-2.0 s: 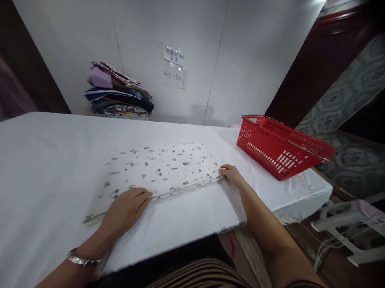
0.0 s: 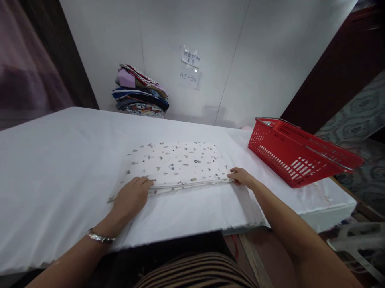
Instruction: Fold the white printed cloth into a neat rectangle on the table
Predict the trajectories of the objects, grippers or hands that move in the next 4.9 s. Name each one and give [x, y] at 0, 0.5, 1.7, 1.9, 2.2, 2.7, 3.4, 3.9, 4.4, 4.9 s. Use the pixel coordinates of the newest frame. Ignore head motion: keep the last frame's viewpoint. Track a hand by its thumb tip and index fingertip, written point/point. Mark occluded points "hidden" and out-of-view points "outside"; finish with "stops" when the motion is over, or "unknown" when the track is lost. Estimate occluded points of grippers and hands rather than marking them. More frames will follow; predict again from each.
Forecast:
left hand: [143, 189]/[153, 185] [134, 194]/[140, 188] [123, 191]/[116, 184] [120, 186]/[113, 182] [111, 196]/[104, 190] [110, 197]/[114, 191] [122, 173]/[119, 164] [147, 165]/[145, 155] [149, 156]/[146, 150] [149, 144]/[147, 144]
right hand: [226, 175]/[228, 173] [224, 175]/[226, 171] [216, 186]/[214, 172] [218, 186]/[216, 173] [218, 186]/[216, 173] [218, 188]/[216, 174] [204, 173]/[202, 161] [198, 159]/[200, 150] [200, 149]/[204, 144] [202, 145]/[203, 144]

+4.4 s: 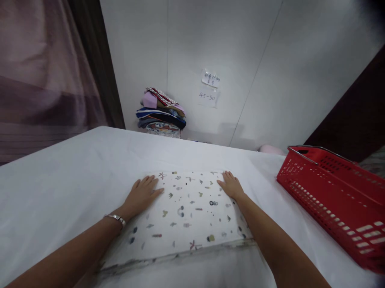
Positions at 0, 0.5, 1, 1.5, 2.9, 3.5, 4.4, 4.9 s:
white printed cloth: [188, 211] [189, 210] [193, 197] [193, 194] [195, 199] stops
left hand: [160, 190]/[159, 180] [163, 173]/[161, 172] [174, 172]/[173, 164] [167, 196]/[168, 184] [180, 231]/[184, 223] [180, 227]/[181, 225] [189, 230]/[189, 231] [188, 229]/[190, 232]
right hand: [219, 181]/[223, 174] [221, 176]/[222, 173] [218, 178]/[218, 170] [216, 200]/[214, 190] [210, 228]/[205, 222] [209, 232]/[205, 223] [210, 227]/[205, 220] [210, 224]/[205, 219]

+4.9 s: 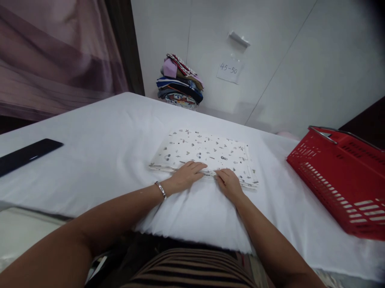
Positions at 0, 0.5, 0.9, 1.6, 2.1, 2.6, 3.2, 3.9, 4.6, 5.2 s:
white printed cloth: [206, 155] [206, 157] [206, 157] [205, 156] [202, 155] [203, 156] [203, 156] [202, 156] [202, 156] [211, 161]
left hand: [199, 174]/[201, 178] [208, 174]/[206, 177] [205, 178]/[205, 181] [204, 178]/[207, 180] [206, 176]/[206, 179] [211, 181]/[214, 181] [218, 181]/[224, 178] [218, 180]/[224, 177] [219, 180]/[224, 180] [206, 182]/[213, 180]
right hand: [217, 176]/[213, 173] [217, 177]/[213, 173] [217, 179]/[213, 175] [214, 180]/[213, 178] [224, 179]/[221, 180] [225, 182]/[222, 183] [227, 184]/[225, 183] [240, 185]/[237, 186] [242, 190]/[237, 190] [232, 196]/[228, 182]

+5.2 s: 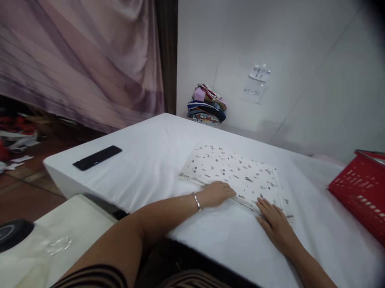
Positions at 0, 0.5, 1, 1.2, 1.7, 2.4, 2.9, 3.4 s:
white printed cloth: [235, 177] [234, 177] [229, 174] [228, 173] [224, 173] [223, 173] [225, 176] [227, 175]
left hand: [229, 197]/[236, 197] [176, 173]/[179, 172] [193, 166]/[187, 165] [189, 166]/[185, 166] [192, 155]/[187, 158] [191, 154]/[188, 158] [187, 155]/[187, 157] [188, 158]/[185, 159]
right hand: [258, 218]/[253, 202] [259, 218]/[255, 202] [267, 195]/[270, 188] [266, 197]/[268, 188] [246, 179]/[249, 170] [225, 157]/[229, 153] [205, 153]/[209, 148] [195, 150]/[198, 146]

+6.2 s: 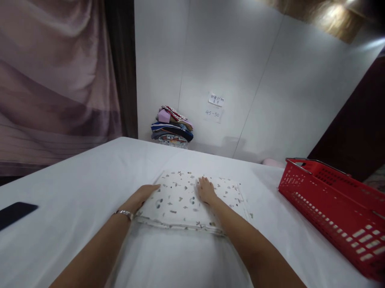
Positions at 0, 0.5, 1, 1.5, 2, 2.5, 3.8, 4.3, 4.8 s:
white printed cloth: [196, 200] [215, 203] [225, 203] [228, 202] [228, 202] [228, 203] [228, 201] [210, 199] [210, 199]
right hand: [198, 186]/[198, 180] [229, 179]/[219, 180] unknown

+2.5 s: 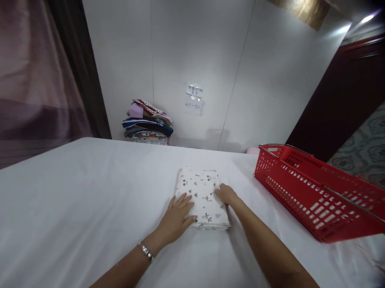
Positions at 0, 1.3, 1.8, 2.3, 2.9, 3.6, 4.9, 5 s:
white printed cloth: [201, 197] [202, 195] [181, 196] [181, 196] [184, 196] [183, 198] stops
left hand: [195, 217]/[196, 205] [192, 228]/[203, 215] [137, 202]/[146, 195] [157, 216]/[152, 210] [159, 218]/[153, 210] [162, 231]/[157, 212] [163, 245]/[169, 245] [164, 242]/[165, 249]
right hand: [215, 190]/[217, 186] [216, 188]/[220, 179] [214, 202]/[215, 193] [212, 187]/[214, 184] [176, 221]/[172, 214] [169, 231]/[165, 227] [172, 230]/[167, 230] [172, 231]/[169, 231]

